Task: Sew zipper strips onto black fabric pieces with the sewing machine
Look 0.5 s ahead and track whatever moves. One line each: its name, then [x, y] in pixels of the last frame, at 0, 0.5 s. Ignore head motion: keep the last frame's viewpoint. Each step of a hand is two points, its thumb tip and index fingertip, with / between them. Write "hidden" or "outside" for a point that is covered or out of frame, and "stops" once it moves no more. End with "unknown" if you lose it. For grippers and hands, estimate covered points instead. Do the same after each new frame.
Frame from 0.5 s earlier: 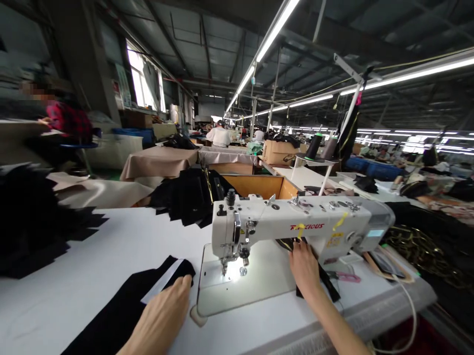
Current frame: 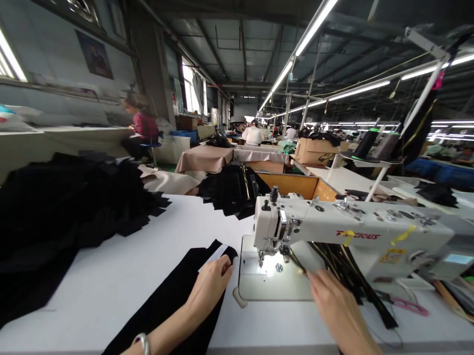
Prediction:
black zipper strip with gold teeth: [305, 271] [279, 319]
black fabric piece with white label: [176, 296] [188, 297]
left hand: [229, 266]/[228, 274] [232, 279]/[239, 279]
right hand: [320, 283]/[308, 273] [282, 298]/[267, 295]

